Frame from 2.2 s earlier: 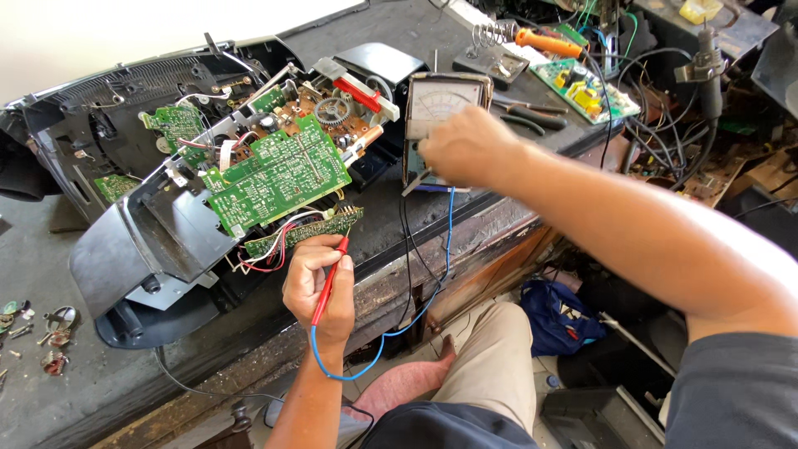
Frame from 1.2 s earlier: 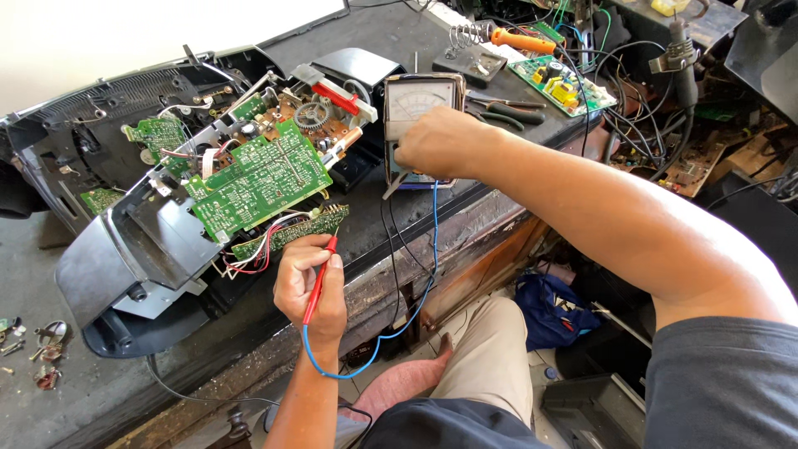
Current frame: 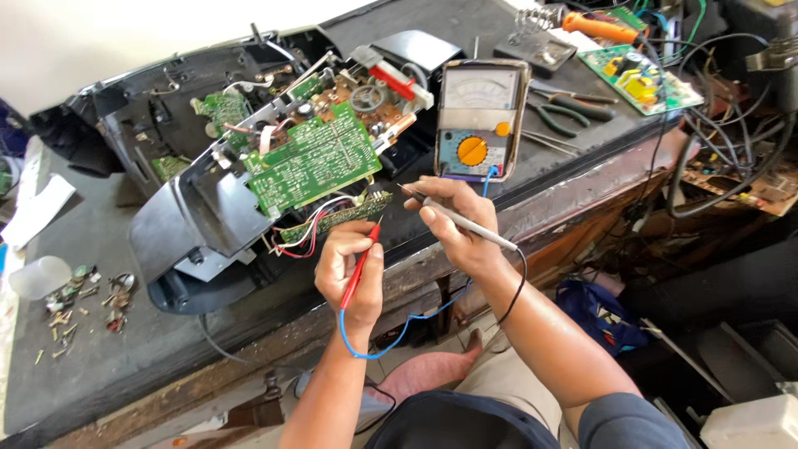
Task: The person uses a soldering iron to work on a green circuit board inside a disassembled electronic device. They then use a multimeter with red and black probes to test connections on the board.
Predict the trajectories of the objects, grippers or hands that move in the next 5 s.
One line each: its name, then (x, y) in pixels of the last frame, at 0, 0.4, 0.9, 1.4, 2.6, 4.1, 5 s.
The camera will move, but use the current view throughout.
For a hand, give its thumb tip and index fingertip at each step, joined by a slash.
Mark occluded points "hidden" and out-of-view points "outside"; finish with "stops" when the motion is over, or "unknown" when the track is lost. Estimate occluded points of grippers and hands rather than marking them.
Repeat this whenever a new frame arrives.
red multimeter probe with blue lead: (359, 267) (354, 266) (357, 261) (357, 260) (332, 270) (339, 261) (343, 261)
grey multimeter probe with black lead: (464, 222) (448, 238) (446, 237) (441, 236) (446, 229) (447, 221) (431, 231)
left hand: (379, 248)/(373, 252) (375, 248)/(369, 249) (375, 238)/(368, 239) (375, 238)/(370, 240) (351, 247)/(346, 252) (355, 238)/(353, 242) (357, 238)/(356, 242)
right hand: (423, 215)/(416, 192) (400, 230)/(404, 216) (399, 228)/(403, 216) (397, 230)/(400, 221) (401, 223)/(402, 212) (400, 216)/(404, 206) (385, 230)/(387, 219)

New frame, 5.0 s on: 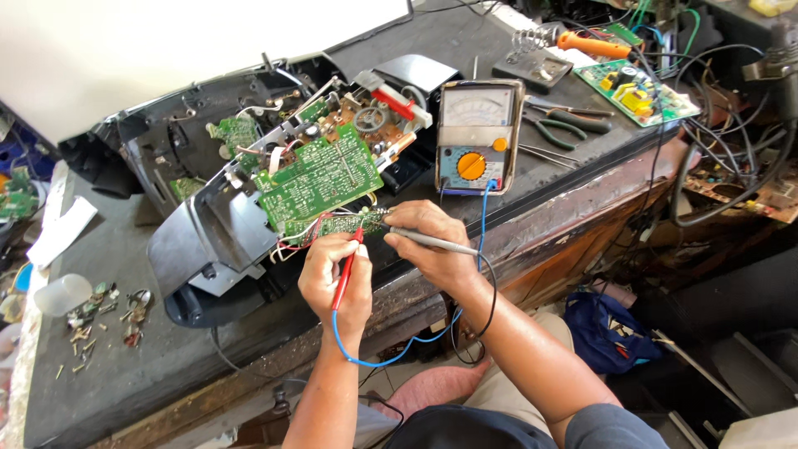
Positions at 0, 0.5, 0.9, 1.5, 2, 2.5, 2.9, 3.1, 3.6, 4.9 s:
red multimeter probe with blue lead: (347, 271) (347, 270) (349, 280) (424, 384) (377, 404) (432, 393) (450, 386) (433, 376) (468, 385) (486, 389)
grey multimeter probe with black lead: (431, 241) (430, 241) (436, 251) (484, 338) (426, 338) (465, 338) (465, 362) (474, 372) (499, 373) (511, 364)
small narrow green and brown circuit board: (334, 224) (334, 224) (341, 231) (356, 243) stops
left hand: (360, 248)/(359, 252) (360, 249)/(358, 252) (362, 260)/(360, 262) (444, 359)/(435, 362) (393, 383)/(389, 386) (444, 378)/(442, 370) (460, 392)/(452, 400) (459, 371)/(449, 368) (441, 350)/(435, 343) (419, 325)/(407, 318)
right hand: (386, 240)/(388, 230) (385, 240)/(388, 229) (391, 249)/(394, 235) (451, 370)/(443, 348) (462, 242)/(456, 189) (461, 415)/(441, 382) (448, 370)/(435, 358) (458, 388)/(445, 362) (485, 408)/(462, 382) (488, 369)/(480, 387)

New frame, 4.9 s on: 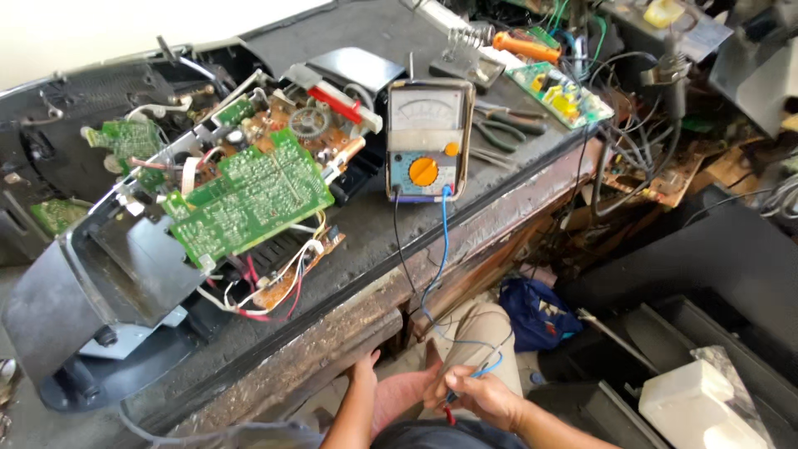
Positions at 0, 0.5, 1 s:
grey multimeter probe with black lead: (471, 378) (486, 368) (486, 368)
left hand: (367, 342)/(353, 335) (383, 338)/(375, 346) (377, 340)/(376, 341)
right hand: (450, 388)/(442, 407) (455, 373)/(448, 391) (454, 381)/(445, 399)

